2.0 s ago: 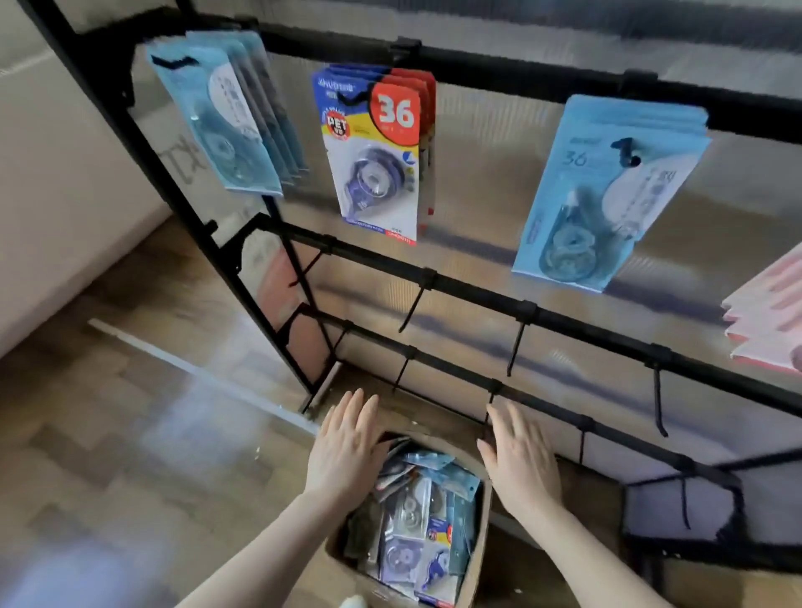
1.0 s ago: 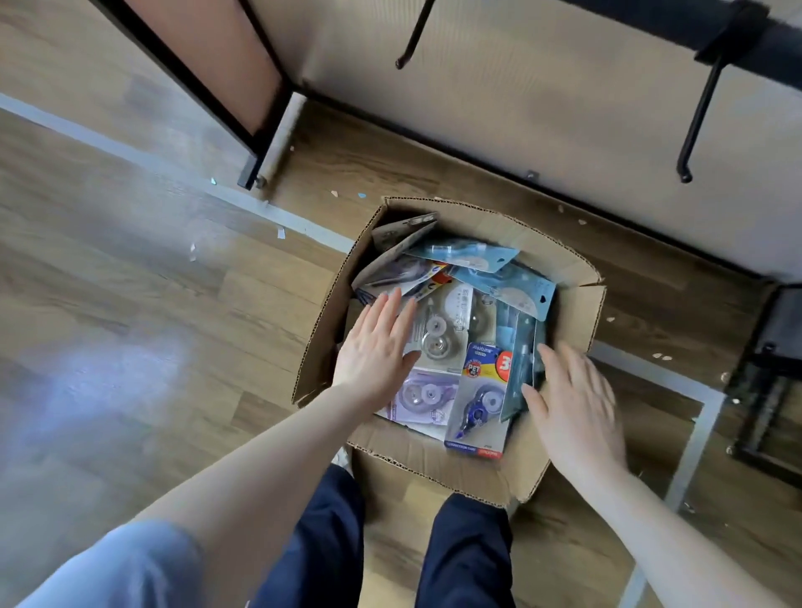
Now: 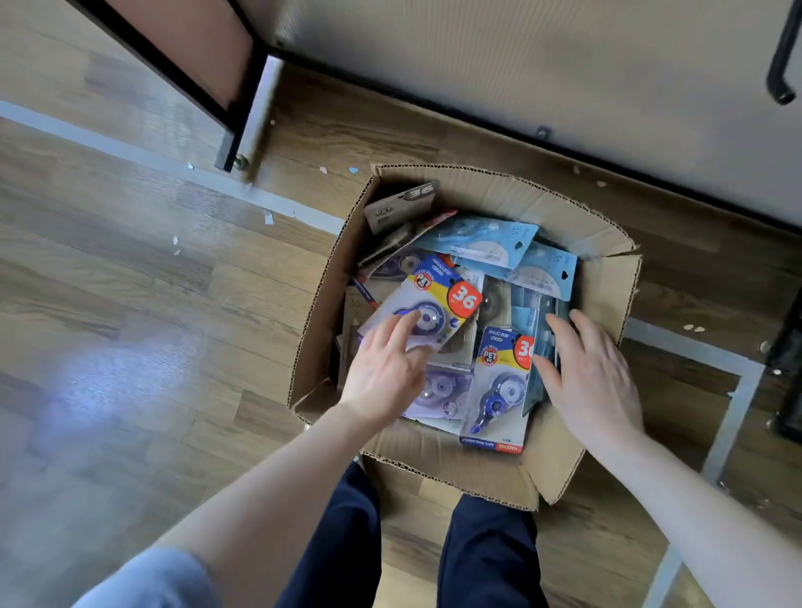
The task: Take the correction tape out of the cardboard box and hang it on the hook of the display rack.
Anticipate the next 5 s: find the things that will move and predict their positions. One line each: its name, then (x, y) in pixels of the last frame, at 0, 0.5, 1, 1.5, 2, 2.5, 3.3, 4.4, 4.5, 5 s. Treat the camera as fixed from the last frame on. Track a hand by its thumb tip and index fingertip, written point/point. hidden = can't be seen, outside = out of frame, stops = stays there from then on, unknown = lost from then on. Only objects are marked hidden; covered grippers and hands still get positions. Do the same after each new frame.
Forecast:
blue and red correction tape pack: (422, 308) (425, 315) (409, 328) (403, 330) (387, 326) (401, 303) hidden hidden hidden hidden
light blue correction tape pack: (477, 239) (477, 239) (477, 239) (475, 238) (512, 250) (555, 233) hidden hidden hidden hidden
left hand: (412, 376)/(414, 369) (425, 321)/(398, 275) (422, 334)/(386, 315) (419, 336)/(387, 327) (407, 326)/(388, 304) (427, 308)/(392, 269) unknown
right hand: (537, 357)/(553, 314) (537, 326)/(556, 286) (514, 260)/(535, 257) (487, 243)/(502, 253) (535, 263)/(553, 251) (568, 216)/(581, 206) unknown

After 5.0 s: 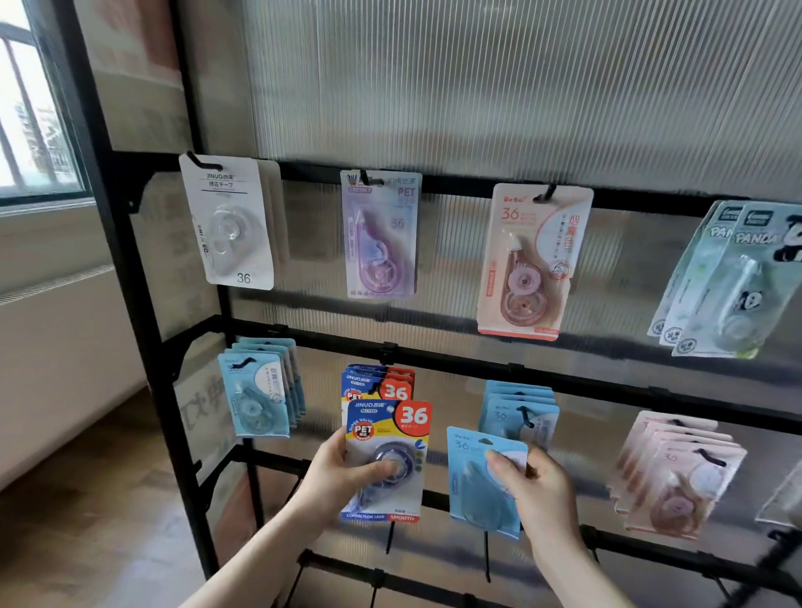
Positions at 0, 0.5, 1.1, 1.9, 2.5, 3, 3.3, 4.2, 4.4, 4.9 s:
blue and red correction tape pack: (386, 460) (378, 446) (376, 450) (371, 433) stops
light blue correction tape pack: (486, 481) (473, 468) (472, 468) (487, 481) (499, 515) (467, 531) (426, 525) (248, 553) (248, 551) (257, 547)
left hand: (402, 471)/(381, 440) (392, 456)/(372, 427) (366, 424)/(370, 420) (361, 402)/(357, 416) (357, 404)/(350, 393) (301, 451)/(288, 424) (265, 504)/(255, 485) (155, 568)/(155, 536) (160, 573)/(162, 543) (164, 589)/(170, 555)
right hand: (487, 456)/(491, 455) (476, 444)/(478, 443) (477, 444)/(479, 443) (493, 452)/(495, 453) (505, 478)/(509, 482) (473, 489)/(474, 493) (429, 487)/(433, 500) (261, 519)/(263, 529) (263, 520)/(262, 525) (279, 522)/(277, 516)

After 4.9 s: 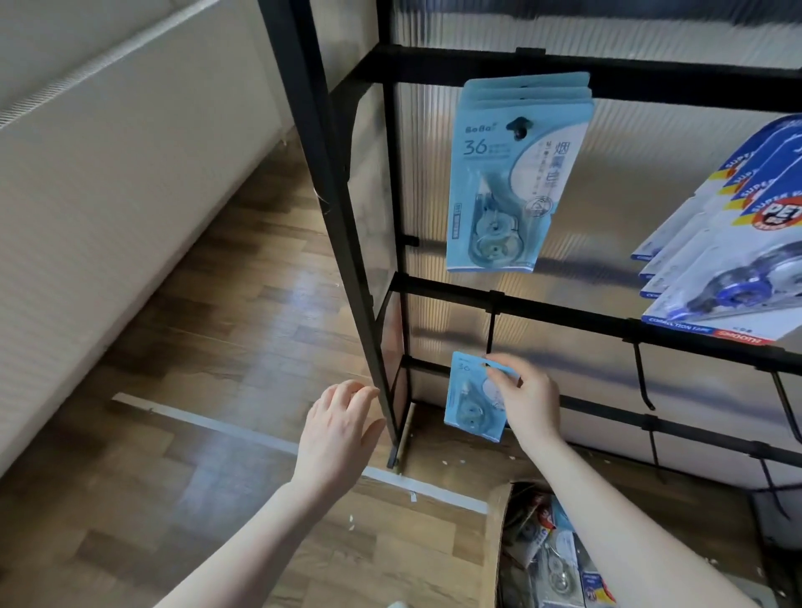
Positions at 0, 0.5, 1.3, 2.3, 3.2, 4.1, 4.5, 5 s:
light blue correction tape pack: (477, 396) (483, 384) (486, 333) (475, 331) stops
beige correction tape pack: (558, 570) (558, 570) (558, 570) (558, 570) (558, 570) (558, 570) (558, 571) (553, 593)
left hand: (375, 429)/(372, 399) (393, 423)/(388, 392) (380, 436)/(373, 401) (525, 520)/(489, 469) (585, 605)/(561, 557) (573, 579)/(561, 518) (570, 597)/(558, 526) (562, 590)/(544, 542)
right hand: (492, 368)/(486, 360) (502, 363)/(490, 348) (507, 312)/(508, 311) (654, 527)/(672, 492) outside/(706, 604) outside/(655, 592) (639, 597)/(647, 572) outside/(647, 579)

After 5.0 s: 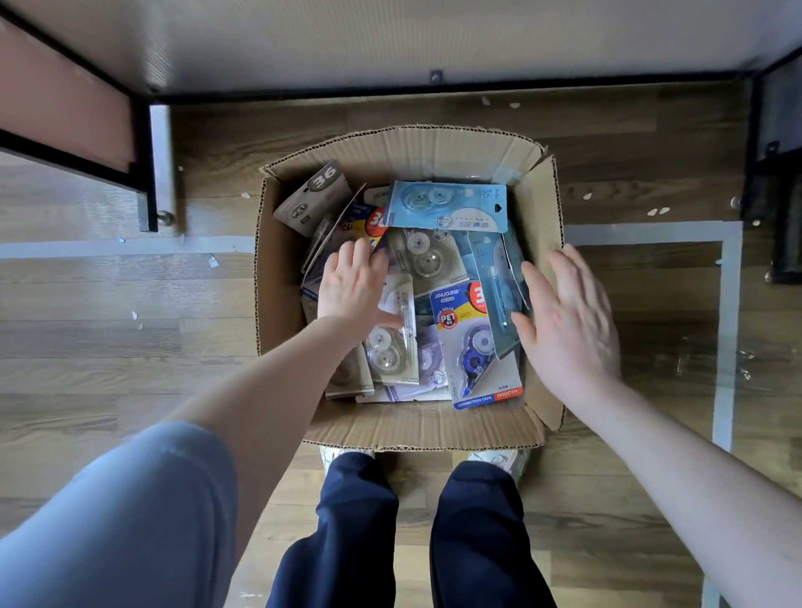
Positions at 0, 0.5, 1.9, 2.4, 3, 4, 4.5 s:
beige correction tape pack: (391, 332) (396, 355) (385, 347) (337, 295) (269, 177) hidden hidden
light blue correction tape pack: (447, 207) (447, 207) (448, 201) (492, 181) (551, 43) hidden hidden
left hand: (405, 324)/(375, 265) (389, 329)/(371, 298) (393, 369)/(385, 352) (352, 319)/(334, 315) (299, 225)/(275, 215) unknown
right hand: (523, 316)/(535, 270) (491, 294)/(503, 255) (460, 204)/(481, 200) (482, 179)/(521, 167) outside unknown

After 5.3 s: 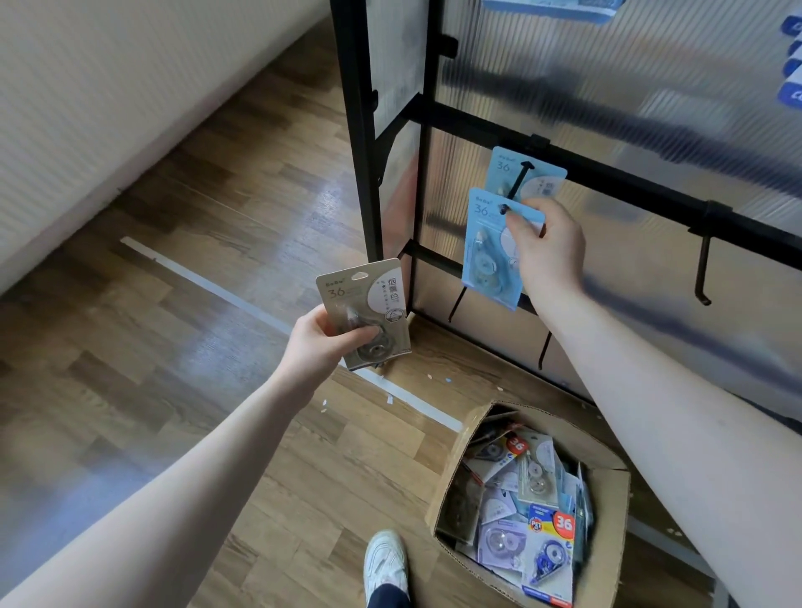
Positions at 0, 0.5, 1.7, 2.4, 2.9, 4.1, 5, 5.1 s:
beige correction tape pack: (365, 315) (378, 291) hidden hidden hidden hidden hidden hidden
light blue correction tape pack: (500, 248) (512, 217) (489, 218) stops
left hand: (375, 331)/(370, 308) (386, 313)/(382, 288) outside unknown
right hand: (513, 210)/(514, 208) (538, 189)/(540, 182) outside unknown

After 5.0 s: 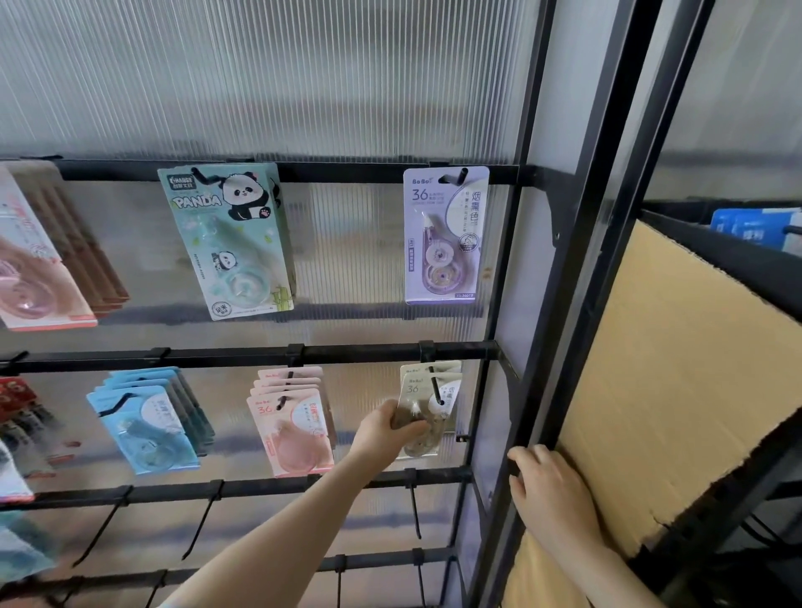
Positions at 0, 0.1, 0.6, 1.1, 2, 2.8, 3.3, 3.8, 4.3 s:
left hand: (425, 422)/(412, 414) (418, 422)/(404, 417) (320, 477)/(312, 459) (132, 597)/(116, 558) outside outside outside outside outside
right hand: (504, 462)/(497, 441) (503, 464)/(497, 444) (444, 479)/(440, 455) (302, 524)/(301, 498) outside/(175, 586) outside outside outside outside

